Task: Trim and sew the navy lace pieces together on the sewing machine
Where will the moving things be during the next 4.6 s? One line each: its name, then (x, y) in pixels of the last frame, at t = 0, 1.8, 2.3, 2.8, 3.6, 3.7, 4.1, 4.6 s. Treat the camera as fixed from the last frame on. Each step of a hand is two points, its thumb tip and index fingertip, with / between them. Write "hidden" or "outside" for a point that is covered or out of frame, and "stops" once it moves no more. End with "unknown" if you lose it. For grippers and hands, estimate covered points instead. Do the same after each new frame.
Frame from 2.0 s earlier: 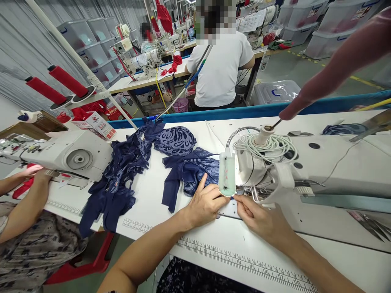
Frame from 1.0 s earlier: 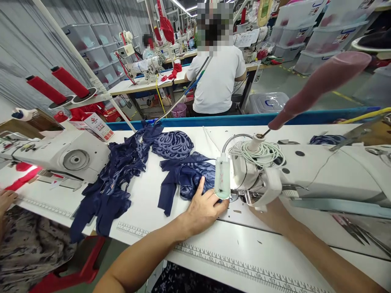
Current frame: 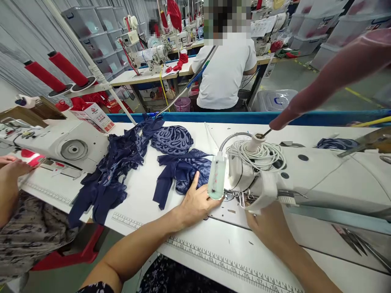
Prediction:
navy lace bra piece: (186, 171) (186, 173) (188, 170) (186, 168) (184, 170) (184, 170) (179, 184) (180, 191)
left hand: (213, 198)/(224, 196) (209, 197)/(221, 196) (208, 197)/(221, 197) (209, 195)/(220, 195) (213, 194)/(218, 189) (213, 194)/(217, 189) (191, 210)/(197, 211) (199, 225)/(205, 213)

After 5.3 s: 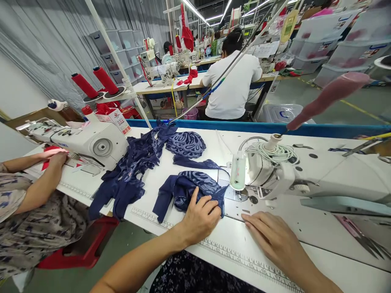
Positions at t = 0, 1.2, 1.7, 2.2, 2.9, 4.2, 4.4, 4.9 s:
navy lace bra piece: (195, 189) (196, 201) (196, 202) (194, 204) (191, 202) (192, 196) (189, 200) (192, 212)
scissors with red and yellow handles: (382, 249) hidden hidden hidden (228, 226) (333, 238) stops
left hand: (220, 216)/(220, 211) (210, 211)/(210, 210) (210, 214)/(211, 211) (208, 220)/(211, 217) (203, 216)/(206, 214) (202, 213)/(209, 210) (202, 230)/(205, 222) (218, 229)/(216, 225)

